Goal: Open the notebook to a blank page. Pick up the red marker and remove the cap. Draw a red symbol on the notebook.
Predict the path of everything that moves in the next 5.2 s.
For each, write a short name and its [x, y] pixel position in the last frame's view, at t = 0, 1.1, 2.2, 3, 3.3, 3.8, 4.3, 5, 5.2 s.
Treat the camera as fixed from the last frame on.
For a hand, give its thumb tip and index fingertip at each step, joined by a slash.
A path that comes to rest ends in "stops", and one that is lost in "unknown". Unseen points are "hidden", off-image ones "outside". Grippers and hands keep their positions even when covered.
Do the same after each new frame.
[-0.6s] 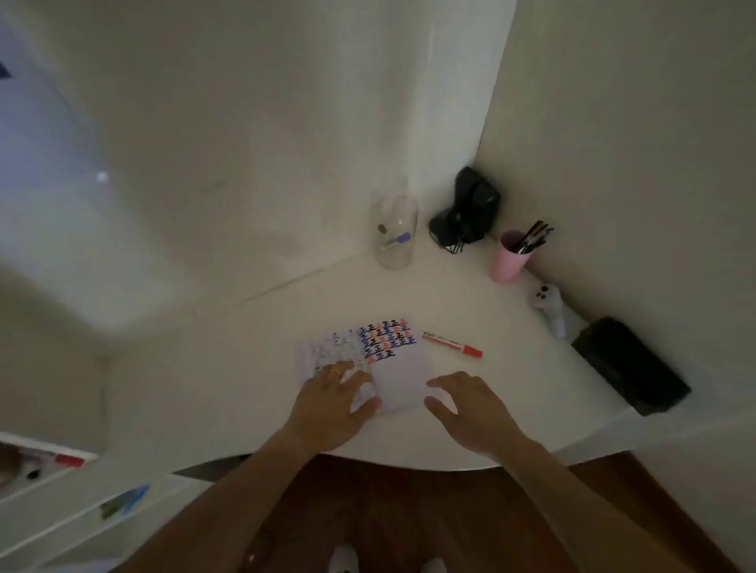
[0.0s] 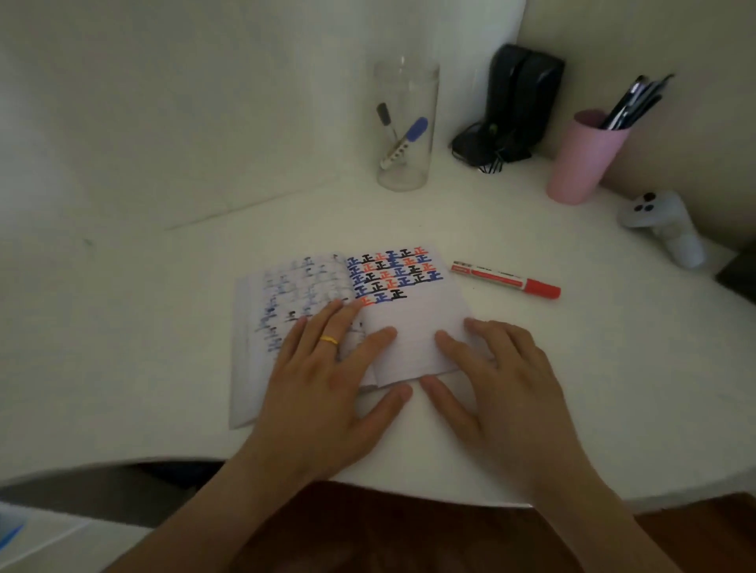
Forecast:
red marker: [499, 276] [499, 276] [447, 244] [493, 241] [490, 277] [487, 280] [489, 283] [483, 285] [482, 285]
red marker cap: [542, 289] hidden [393, 256] [373, 264] [381, 286] stops
left hand: [403, 389]/[390, 334] [416, 405]/[388, 345] [386, 268]/[386, 255] [373, 271]/[372, 265] [377, 294]/[378, 281] stops
right hand: [433, 379]/[446, 344] [516, 301]/[503, 253] [421, 246]/[414, 243] [446, 253]/[441, 251] [434, 290]/[433, 287] [432, 295]/[431, 294] [431, 303]/[433, 303] [430, 301]/[426, 301] [432, 301]/[425, 302]

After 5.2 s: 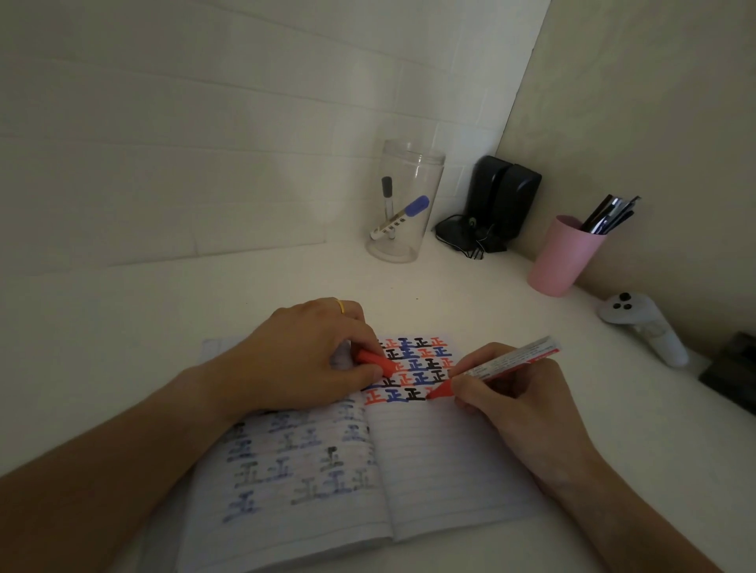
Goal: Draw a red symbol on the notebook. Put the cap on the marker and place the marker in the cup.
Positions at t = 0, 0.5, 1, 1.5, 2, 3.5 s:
red marker: [495, 367] [507, 362] [499, 299] [469, 314] [457, 319] [407, 172]
red marker cap: [377, 363] [378, 364] [376, 362] [377, 313] [392, 310] [396, 197]
left hand: [389, 370]/[388, 355] [388, 369]/[390, 357] [384, 364]/[390, 352] [374, 321]/[374, 307] [385, 310]/[386, 304] [359, 295]/[356, 251]
right hand: [455, 382]/[451, 383] [464, 376]/[464, 382] [453, 294]/[460, 287] [463, 315]/[454, 309] [453, 323]/[435, 309] [431, 128]/[423, 124]

